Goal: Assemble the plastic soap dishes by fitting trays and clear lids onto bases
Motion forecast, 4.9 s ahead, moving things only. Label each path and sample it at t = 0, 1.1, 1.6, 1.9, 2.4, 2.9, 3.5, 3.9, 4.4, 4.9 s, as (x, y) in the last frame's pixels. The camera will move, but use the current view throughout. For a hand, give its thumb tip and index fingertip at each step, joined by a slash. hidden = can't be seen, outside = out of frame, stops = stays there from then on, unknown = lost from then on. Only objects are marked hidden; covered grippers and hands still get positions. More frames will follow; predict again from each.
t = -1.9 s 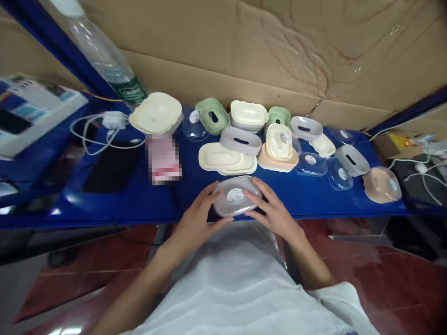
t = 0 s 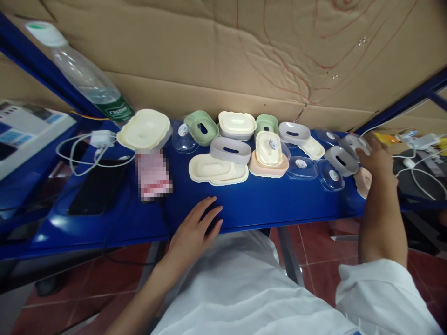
cream soap dish base: (225, 171) (232, 170) (228, 176) (226, 204) (219, 206) hidden hidden hidden hidden hidden
grey slotted tray: (230, 151) (230, 151) (230, 151) (230, 151) (222, 180) (223, 193) (223, 193) (220, 192) (222, 187) (221, 195)
clear lid with sticker: (184, 137) (184, 137) (184, 137) (184, 137) (184, 137) (184, 137) (184, 137) (184, 137) (200, 134) (220, 187)
left hand: (219, 220)/(223, 208) (231, 202)/(233, 188) (215, 193)/(209, 173) (216, 220)/(221, 213) (211, 212)/(205, 193) (213, 213)/(214, 200) (216, 212)/(214, 201) (198, 165)/(193, 150) (199, 146)/(198, 129) (208, 205)/(220, 196)

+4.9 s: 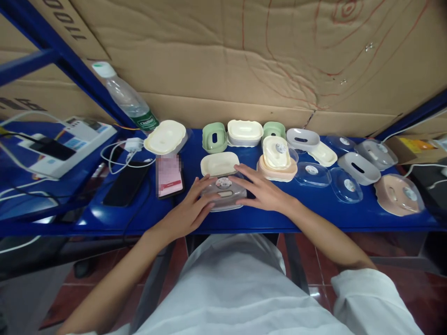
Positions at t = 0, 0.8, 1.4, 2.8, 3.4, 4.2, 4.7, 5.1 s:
grey slotted tray: (225, 195) (219, 191) (272, 198) (364, 142) (335, 144) (328, 146) stops
clear lid with sticker: (224, 188) (218, 186) (274, 194) (366, 138) (337, 141) (331, 143) stops
cream soap dish base: (219, 164) (219, 164) (219, 164) (219, 164) (219, 164) (219, 164) (219, 164) (224, 190)
clear lid with sticker: (313, 174) (313, 174) (313, 174) (313, 174) (313, 174) (313, 174) (308, 184) (305, 185)
left hand: (213, 204)/(224, 197) (216, 203)/(221, 187) (232, 223)/(236, 198) (232, 223)/(237, 206) (232, 223)/(237, 207) (233, 223)/(238, 206) (232, 207)/(226, 181) (221, 205)/(222, 198)
right hand: (237, 202)/(227, 177) (232, 208)/(222, 186) (281, 217)/(284, 196) (357, 154)/(377, 135) (332, 157)/(346, 141) (315, 177)/(313, 168) (317, 188)/(313, 176) (229, 171)/(217, 165)

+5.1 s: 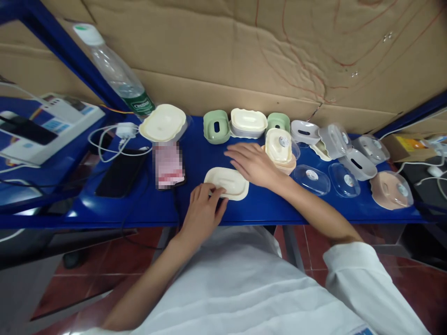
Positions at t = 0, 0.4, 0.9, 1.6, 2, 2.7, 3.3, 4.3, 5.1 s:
cream soap dish base: (227, 183) (231, 189) (232, 194) (235, 201) hidden hidden hidden hidden hidden
green slotted tray: (217, 127) (210, 132) (229, 188) (233, 187) (240, 194) (237, 194) (218, 156) (218, 148) (218, 148)
clear lid with sticker: (312, 180) (312, 180) (312, 180) (312, 180) (302, 192) (237, 189) (217, 151) (216, 143) (216, 143)
cream soap dish base: (163, 123) (163, 123) (163, 123) (163, 123) (163, 123) (163, 123) (163, 123) (250, 172) (241, 202)
grey slotted tray: hidden hidden hidden hidden hidden hidden hidden (243, 195) (235, 183)
left hand: (225, 198)/(225, 191) (224, 202)/(217, 186) (226, 205)/(221, 181) (226, 204)/(225, 181) (229, 210)/(228, 184) (228, 208)/(224, 179) (179, 169)/(174, 148) (219, 187)/(225, 179) (237, 199)/(218, 168)
right hand: (233, 164)/(221, 156) (220, 149)/(224, 152) (259, 197)/(259, 176) (267, 198)/(263, 183) (299, 204)/(303, 190) (237, 209)/(231, 194) (235, 164)/(220, 146) (253, 194)/(265, 166) (245, 197)/(263, 163)

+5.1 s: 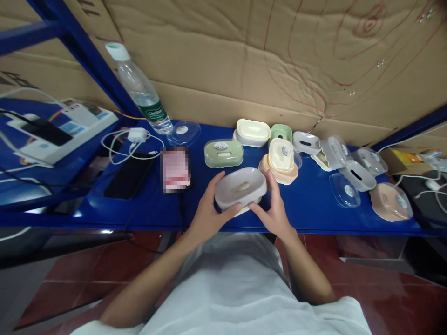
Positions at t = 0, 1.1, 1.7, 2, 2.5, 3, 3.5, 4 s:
cream soap dish base: (244, 207) (233, 179) (233, 179) (233, 179) (233, 179) (233, 178) (230, 184) hidden
grey slotted tray: (240, 188) (239, 209) (239, 209) (238, 209) (239, 208) (237, 210) (230, 182) (230, 185)
clear lid with sticker: (184, 133) (184, 133) (188, 135) (194, 126) (230, 147) (235, 149) stops
left hand: (241, 204)/(224, 174) (230, 226)/(235, 211) (229, 226)/(234, 212) (228, 227)/(233, 209) (228, 226)/(233, 207) (226, 227)/(229, 205) (225, 202)/(222, 193) (226, 205)/(226, 193)
right hand: (249, 203)/(267, 170) (201, 137)/(187, 134) (197, 146)/(186, 125) (200, 140)/(194, 116) (233, 164)/(229, 146) (249, 189)/(240, 187) (257, 181)/(248, 177) (245, 193)/(233, 182)

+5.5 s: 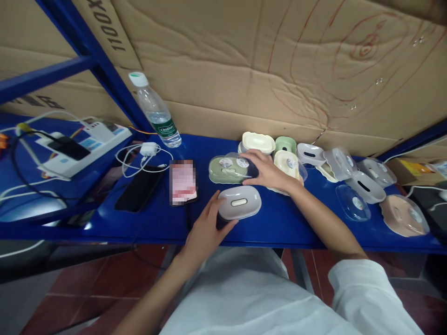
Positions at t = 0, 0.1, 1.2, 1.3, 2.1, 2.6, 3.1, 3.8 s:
grey slotted tray: (239, 202) (239, 202) (242, 211) (241, 211) (210, 145) stops
clear lid with sticker: (241, 166) (245, 168) (243, 206) (242, 206) (207, 140) (209, 143) stops
cream soap dish base: (258, 142) (258, 142) (258, 142) (258, 142) (258, 142) (260, 143) (254, 181) (241, 208)
left hand: (233, 219)/(226, 200) (232, 219)/(219, 190) (237, 227)/(228, 193) (237, 227)/(229, 193) (207, 148)/(195, 130) (241, 150)/(244, 142) (242, 167)/(235, 173) (233, 228)/(237, 224)
right hand: (243, 182)/(239, 156) (248, 191)/(239, 165) (248, 228)/(235, 212) (248, 228)/(234, 211) (249, 218)/(241, 205) (248, 216)/(242, 206) (256, 211)/(248, 197) (261, 162)/(258, 155)

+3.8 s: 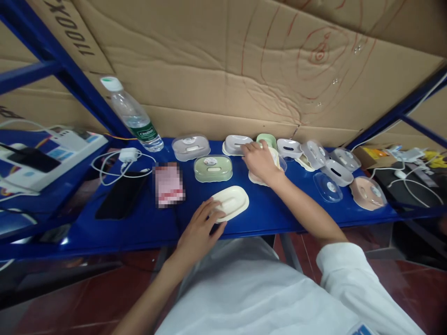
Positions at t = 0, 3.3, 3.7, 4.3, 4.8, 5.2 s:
grey slotted tray: (237, 144) (224, 212) (222, 211) (226, 210) (217, 193) (214, 185)
clear lid with sticker: (279, 161) (225, 207) (224, 206) (225, 207) (217, 189) (213, 181)
cream soap dish base: (274, 158) (274, 158) (274, 158) (274, 158) (274, 158) (267, 175)
pink slotted tray on base: (257, 179) (257, 179) (257, 179) (257, 179) (257, 179) (262, 190)
right hand: (244, 158)/(240, 153) (241, 219)/(227, 214) (234, 221)/(219, 213) (234, 227)/(220, 216) (262, 192)/(259, 175) (266, 195)/(263, 188)

